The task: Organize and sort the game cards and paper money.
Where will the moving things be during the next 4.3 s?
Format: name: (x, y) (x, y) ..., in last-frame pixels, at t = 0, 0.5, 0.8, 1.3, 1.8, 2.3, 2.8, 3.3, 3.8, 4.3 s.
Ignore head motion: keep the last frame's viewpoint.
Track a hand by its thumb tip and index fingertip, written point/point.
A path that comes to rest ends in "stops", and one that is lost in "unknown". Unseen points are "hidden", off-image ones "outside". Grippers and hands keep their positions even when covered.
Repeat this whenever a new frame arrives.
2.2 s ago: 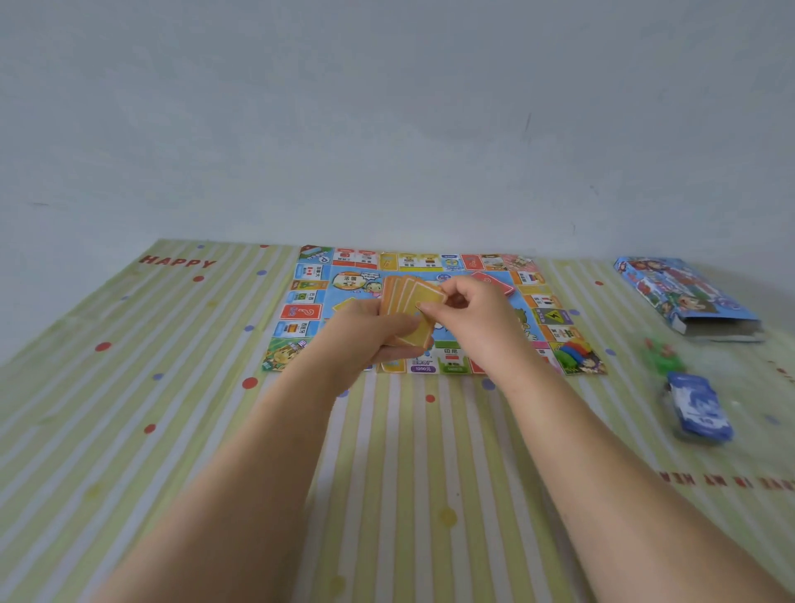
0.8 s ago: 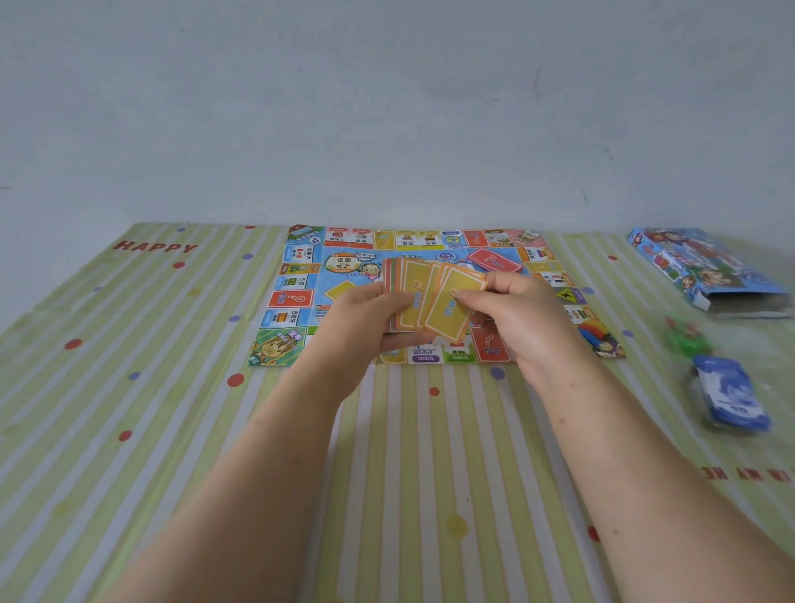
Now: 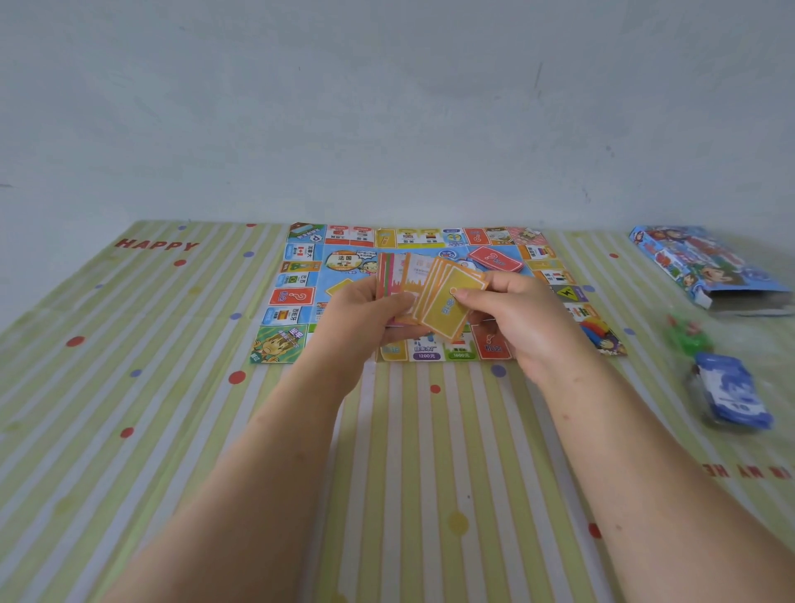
stack of yellow game cards: (448, 300) (425, 312) (424, 312) (377, 283) (346, 294) (352, 298) stops
stack of multicolored property cards: (401, 279) (404, 276) (402, 274) (303, 256) (272, 256) (276, 257) (346, 265) (370, 335) (346, 355) (261, 387)
left hand: (411, 296)/(418, 292) (395, 291)/(409, 297) (393, 290)/(408, 292) (294, 276)/(313, 268) (265, 283)/(285, 269) (269, 286)/(287, 271) (342, 286)/(349, 278) (351, 342)/(374, 331) (328, 371)/(343, 364) (220, 398)/(235, 401)
right hand: (454, 289)/(453, 292) (434, 305)/(424, 294) (435, 302)/(425, 303) (383, 269)/(381, 276) (362, 285)/(342, 284) (373, 259)/(358, 256) (372, 255)/(377, 242) (374, 326)/(380, 306) (353, 360)/(361, 352) (271, 393)/(284, 375)

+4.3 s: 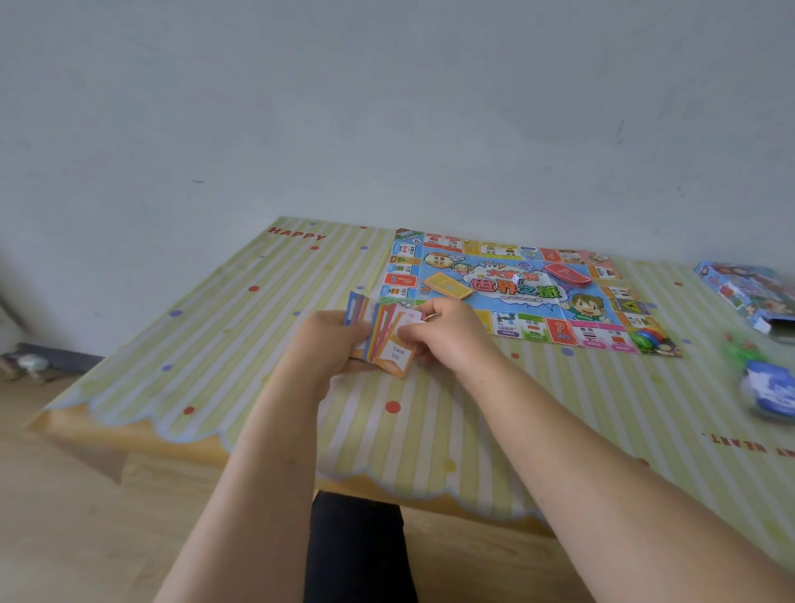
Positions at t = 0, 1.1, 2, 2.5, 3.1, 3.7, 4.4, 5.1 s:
stack of multicolored property cards: (385, 333) (374, 345) (359, 343) stops
stack of blue paper money: (773, 388) (773, 388) (773, 388) (773, 388) (773, 390) (776, 392) (775, 390) (775, 353)
left hand: (366, 330)/(377, 333) (349, 334)/(325, 301) (536, 307)/(559, 283) (742, 375)/(763, 352) (772, 406)/(767, 390) (779, 396)/(769, 396) (770, 390)/(757, 400) (785, 376)/(780, 357)
right hand: (397, 334)/(407, 324) (393, 332)/(393, 327) (616, 309)/(598, 303) outside/(790, 351) (777, 387)/(763, 368) (777, 398)/(781, 390) outside/(781, 383) outside

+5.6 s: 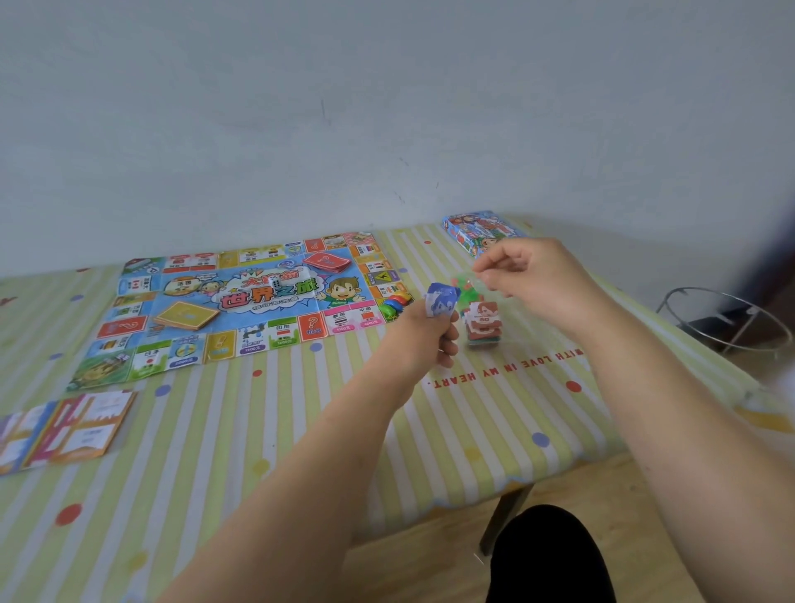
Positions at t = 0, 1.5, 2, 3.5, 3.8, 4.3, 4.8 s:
stack of blue paper money: (441, 300) (456, 315) (457, 317) (428, 307) (439, 307) (450, 313) (452, 315)
stack of red-brown paper money: (482, 320) (482, 326) (479, 317) (425, 287) (437, 291) (450, 298) (453, 300)
left hand: (441, 316)/(458, 323) (451, 324)/(468, 330) (452, 324)/(466, 331) (436, 311)/(444, 306) (446, 316)/(454, 315) (452, 321)/(461, 317) (451, 324)/(461, 321)
right hand: (483, 276)/(473, 270) (473, 334)/(480, 334) (476, 336)/(475, 328) (451, 284)/(415, 279) (492, 291)/(477, 288) (477, 332)/(477, 319) (474, 341)/(480, 332)

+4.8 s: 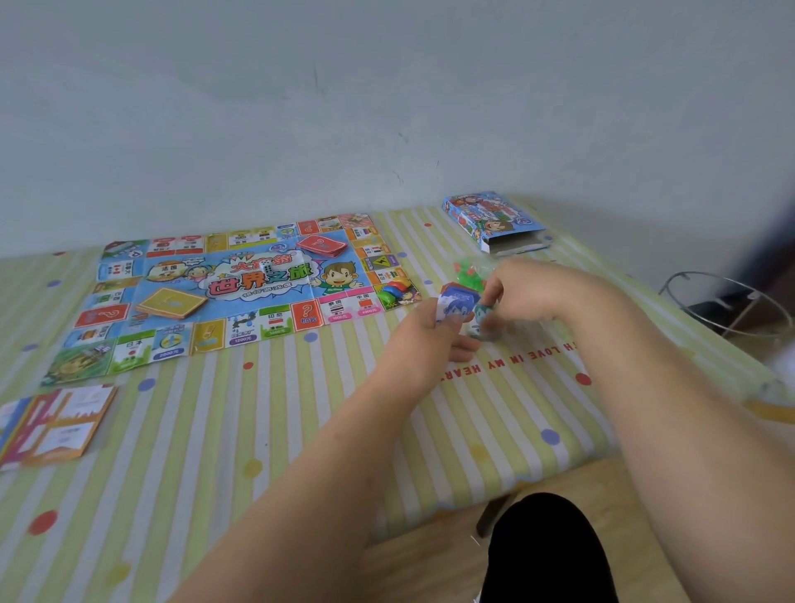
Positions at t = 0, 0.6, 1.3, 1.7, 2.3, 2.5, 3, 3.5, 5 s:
stack of teal paper money: (481, 317) (479, 293) (447, 269) (442, 277) hidden hidden hidden hidden hidden
stack of green paper money: hidden (480, 318) (480, 318) (480, 318) (480, 318) (480, 318) (482, 317) (482, 296) (444, 283)
left hand: (455, 312)/(465, 309) (456, 313)/(468, 311) (452, 305)/(455, 290) (446, 307)/(456, 304) (451, 312)/(459, 306) (450, 313)/(460, 306) (449, 314)/(459, 310) (450, 314)/(461, 310) (450, 313)/(459, 303)
right hand: (479, 331)/(484, 321) (486, 297)/(463, 293) (464, 270)/(440, 264) (469, 268)/(439, 262) (480, 326)/(485, 308) (478, 331)/(487, 317) (479, 333)/(477, 317) (496, 292)/(474, 284) (478, 321)/(480, 300)

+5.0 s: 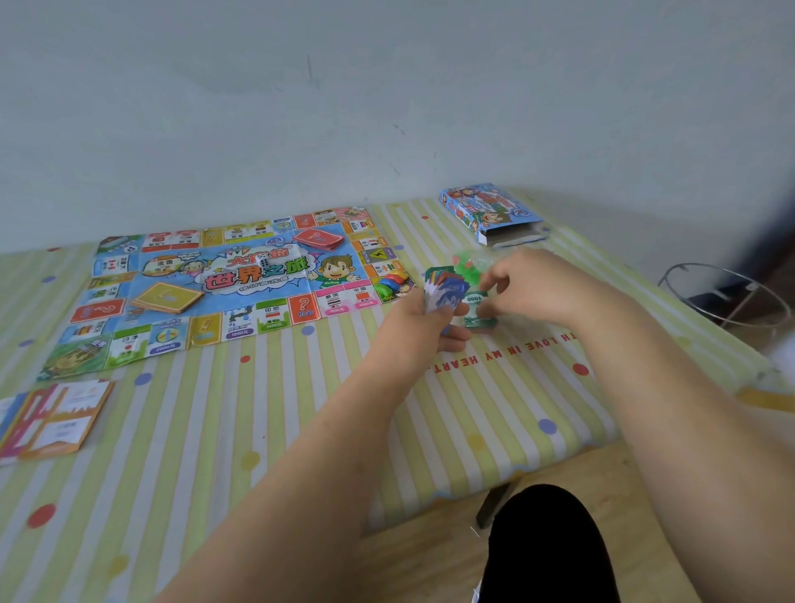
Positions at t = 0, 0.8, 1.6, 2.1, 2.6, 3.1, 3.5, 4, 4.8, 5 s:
stack of blue paper money: (445, 293) (449, 295) (447, 294) (445, 291) (455, 297) (435, 289) (424, 292) (388, 322) (380, 314) (382, 319)
stack of green paper money: (477, 311) (477, 313) (477, 297) (488, 260) (462, 261) hidden hidden hidden hidden hidden
left hand: (447, 305)/(455, 295) (446, 309)/(457, 298) (446, 306)/(458, 297) (446, 304)/(457, 299) (456, 311)/(465, 301) (450, 304)/(457, 292) (436, 301)/(433, 307) (373, 336)/(384, 306) (364, 337)/(361, 307) (364, 349)/(354, 317)
right hand: (475, 313)/(478, 291) (470, 325)/(476, 307) (477, 317)/(472, 304) (500, 251)/(484, 238) (470, 258)/(454, 250) (447, 267)/(412, 255) (439, 292)/(414, 277) (395, 330)/(372, 297) (391, 309)/(370, 284) (392, 317)/(373, 296)

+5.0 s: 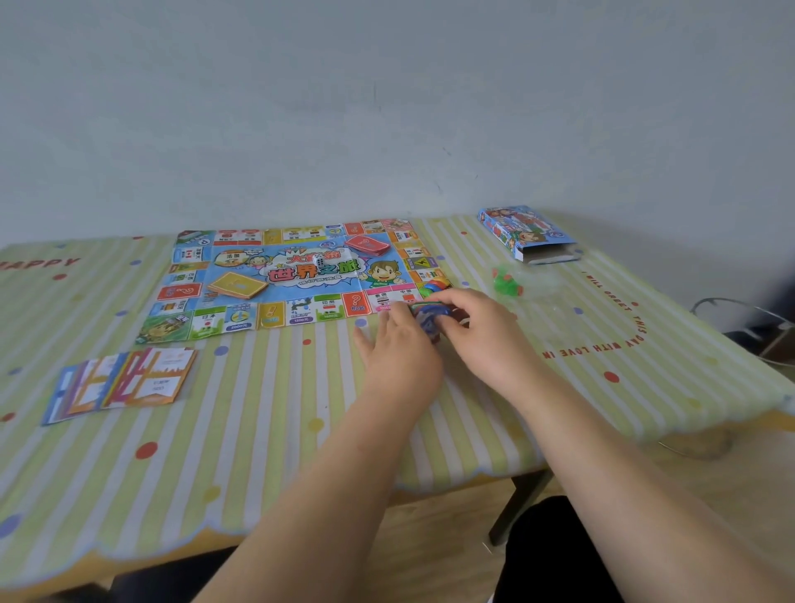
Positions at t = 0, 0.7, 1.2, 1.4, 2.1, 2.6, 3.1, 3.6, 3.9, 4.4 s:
stack of blue paper money: (430, 317) (303, 302) (258, 292) (265, 292) (276, 295) (276, 296) (286, 297) (268, 318) (270, 320) (261, 336)
stack of red-brown paper money: hidden hidden hidden hidden hidden (236, 280) (243, 286) (240, 288) (248, 291) (209, 276)
left hand: (412, 343)/(403, 314) (300, 307)/(317, 301) (257, 303)/(262, 286) (270, 303)/(272, 288) (267, 294)/(271, 291) (272, 298)/(266, 289) (264, 295)/(270, 286) (235, 300)/(240, 302) (242, 301)/(250, 304) (215, 286)/(222, 276)
right hand: (440, 315)/(424, 296) (314, 288)/(298, 272) (259, 280)/(265, 273) (268, 289)/(281, 293) (283, 292)/(282, 286) (283, 292)/(280, 288) (289, 294)/(285, 289) (270, 314)/(268, 308) (276, 310)/(270, 306) (269, 326)/(264, 325)

